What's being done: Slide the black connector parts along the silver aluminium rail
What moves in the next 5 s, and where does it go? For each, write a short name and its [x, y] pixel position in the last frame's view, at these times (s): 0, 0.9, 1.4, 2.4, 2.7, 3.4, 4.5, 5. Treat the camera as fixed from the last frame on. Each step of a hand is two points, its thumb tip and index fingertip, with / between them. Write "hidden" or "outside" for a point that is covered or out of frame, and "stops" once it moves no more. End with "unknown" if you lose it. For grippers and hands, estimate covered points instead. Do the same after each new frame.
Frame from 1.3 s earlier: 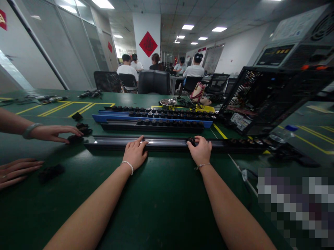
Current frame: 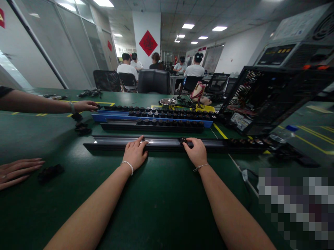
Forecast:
black plastic connector: [183, 141] [178, 141] [174, 142] [172, 142] [170, 142] [169, 141] [158, 141] [158, 140]
right hand: [185, 142]/[185, 141] [182, 145]/[180, 140] [178, 148]/[177, 142] [177, 149]/[175, 144] [175, 150]/[173, 144] [174, 151]/[172, 144] [170, 154]/[164, 141] [175, 151]/[172, 142]

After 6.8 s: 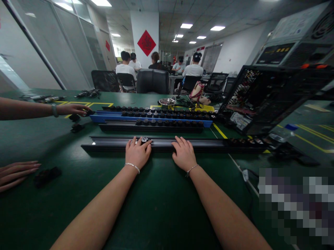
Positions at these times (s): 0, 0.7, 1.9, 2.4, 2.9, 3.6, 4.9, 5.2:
black plastic connector: [145, 140] [140, 140] [129, 140] [127, 139] [125, 139] [116, 138] [101, 138] [97, 138]
left hand: [150, 146]/[150, 141] [144, 144]/[145, 141] [131, 143]/[133, 141] [130, 143]/[132, 141] [128, 142]/[129, 141] [118, 140]/[120, 140] [105, 139]/[107, 137] [103, 138]/[105, 137]

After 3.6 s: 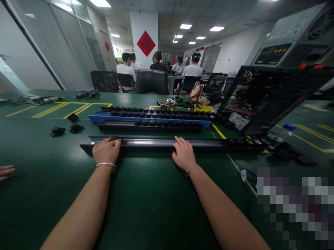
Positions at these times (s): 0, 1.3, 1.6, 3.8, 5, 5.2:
black plastic connector: [114, 139] [100, 138] [96, 139] hidden [48, 153] [48, 153]
left hand: [117, 141]/[119, 140] [104, 139]/[106, 138] [102, 139]/[104, 137] [66, 142]/[57, 137] [145, 151]/[146, 143] [145, 151]/[146, 143]
right hand: [175, 152]/[173, 147] [175, 151]/[173, 148] [175, 152]/[173, 148] [184, 143]/[185, 135] [223, 144]/[229, 138] [221, 144]/[228, 138]

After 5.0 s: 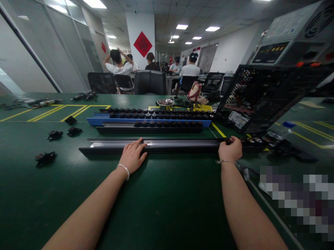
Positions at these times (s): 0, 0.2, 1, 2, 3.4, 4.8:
black plastic connector: [229, 141] [228, 141] [222, 142] [211, 141] [202, 142] [194, 141]
right hand: [224, 144]/[230, 137] [222, 143]/[229, 137] [218, 143]/[222, 142] [207, 142]/[212, 142] [199, 142]/[204, 143] [191, 142]/[196, 144]

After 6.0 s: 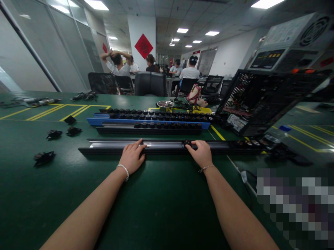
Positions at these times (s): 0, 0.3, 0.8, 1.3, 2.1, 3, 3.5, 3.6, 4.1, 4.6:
black plastic connector: [188, 144] [187, 144] [182, 143] [180, 144] [175, 144] [170, 144] [168, 144] [167, 144] [165, 143] [162, 144]
left hand: [143, 154]/[147, 146] [143, 154]/[146, 146] [143, 154]/[146, 146] [143, 154]/[146, 146] [143, 154]/[146, 146] [143, 154]/[146, 146] [144, 154]/[146, 146] [144, 154]/[146, 146] [144, 155]/[147, 146] [150, 158]/[156, 147]
right hand: [187, 145]/[190, 146] [187, 145]/[190, 146] [185, 146]/[185, 145] [185, 146]/[183, 146] [181, 148]/[179, 145] [176, 151]/[174, 145] [173, 153]/[172, 145] [172, 154]/[171, 145] [169, 156]/[168, 144] [167, 157]/[166, 145]

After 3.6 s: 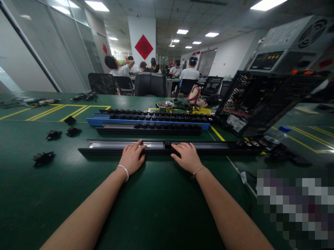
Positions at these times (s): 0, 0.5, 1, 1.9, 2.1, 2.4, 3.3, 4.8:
black plastic connector: [167, 144] [164, 144] [162, 144] [155, 144] [155, 144] [153, 144] [145, 143] [139, 143]
left hand: [143, 155]/[146, 147] [143, 155]/[147, 147] [150, 158]/[156, 148] [164, 158]/[160, 143] [162, 157]/[160, 144] [161, 155]/[158, 144] [154, 154]/[150, 143] [144, 147]/[146, 142]
right hand: [172, 154]/[171, 146] [169, 156]/[168, 145] [167, 157]/[166, 145] [166, 156]/[164, 145] [168, 155]/[167, 146] [170, 154]/[171, 148] stops

